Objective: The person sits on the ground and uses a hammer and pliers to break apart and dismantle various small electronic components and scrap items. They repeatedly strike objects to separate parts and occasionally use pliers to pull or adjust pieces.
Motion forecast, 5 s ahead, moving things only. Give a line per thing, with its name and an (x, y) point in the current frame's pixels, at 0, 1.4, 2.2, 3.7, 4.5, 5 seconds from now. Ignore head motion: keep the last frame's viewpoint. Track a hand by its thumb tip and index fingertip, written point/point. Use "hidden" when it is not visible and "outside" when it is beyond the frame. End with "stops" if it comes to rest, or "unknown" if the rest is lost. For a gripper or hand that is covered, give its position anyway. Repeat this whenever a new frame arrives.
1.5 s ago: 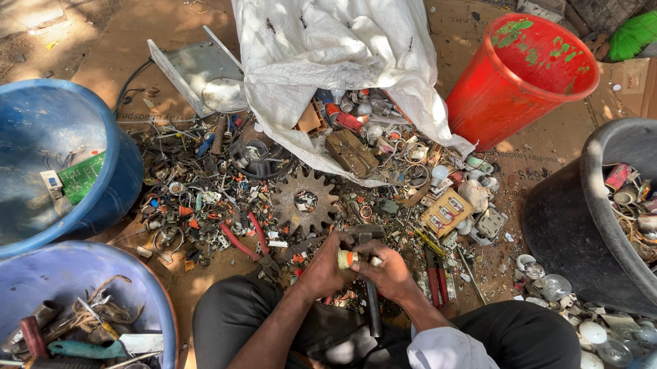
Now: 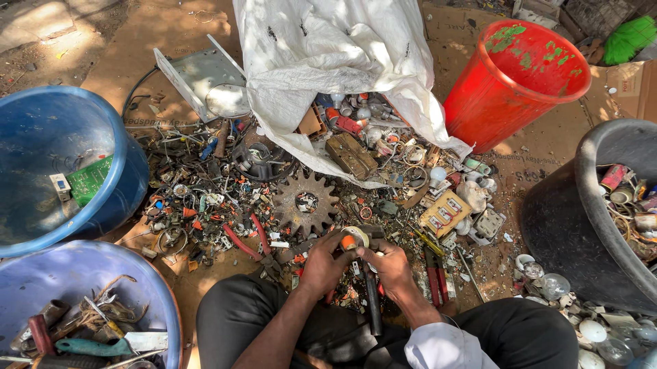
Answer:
steel hammer with dark handle: (371, 282) (370, 267) (358, 233) (342, 224) (368, 267) (367, 269)
small orange and cream socket component: (352, 241) (304, 225) (305, 221) (300, 225) (303, 220) (304, 218)
left hand: (354, 253)/(348, 234) (309, 232)/(297, 215) (311, 231)/(293, 215) (246, 218)/(249, 217) (307, 225)/(316, 205) (296, 220)/(293, 212)
right hand: (361, 251)/(360, 245) (360, 267)/(359, 266) (350, 242)/(348, 238) (329, 237)/(335, 231) (365, 271)/(363, 276) (362, 268)/(360, 275)

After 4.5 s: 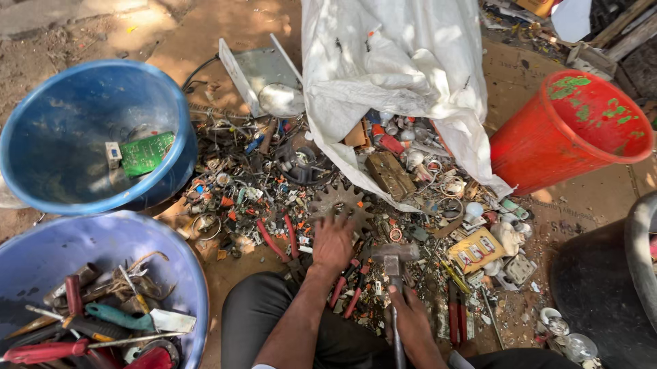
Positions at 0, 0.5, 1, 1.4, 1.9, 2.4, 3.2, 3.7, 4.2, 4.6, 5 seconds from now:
steel hammer with dark handle: (395, 285) (393, 286) (394, 258) (372, 241) (373, 235) (382, 275) (387, 290) stops
small orange and cream socket component: (339, 226) (340, 224) (338, 223) (333, 225) (327, 218) (322, 211) (617, 250) hidden hidden hidden hidden
round metal ring piece: (451, 208) (451, 208) (451, 208) (451, 208) (451, 208) (451, 208) (451, 208) (451, 208) (451, 208) (446, 211) (375, 240)
left hand: (341, 232)/(353, 214) (330, 224)/(327, 216) (324, 220)/(320, 218) (321, 221)/(315, 217) (319, 223)/(312, 221) (315, 213)/(314, 209) (347, 224)/(347, 227) (369, 232)/(362, 239) (366, 230)/(362, 229) (363, 227)/(359, 229) (351, 236)/(350, 240)
right hand: (392, 288)/(388, 292) (388, 285)/(383, 290) (386, 274)/(390, 257) (365, 255)/(374, 243) (367, 248)/(372, 241) (373, 278)/(372, 282) (576, 260)/(565, 255) (456, 218)/(452, 209) (448, 231)/(450, 223) (432, 227)/(436, 224) (373, 262)/(370, 253)

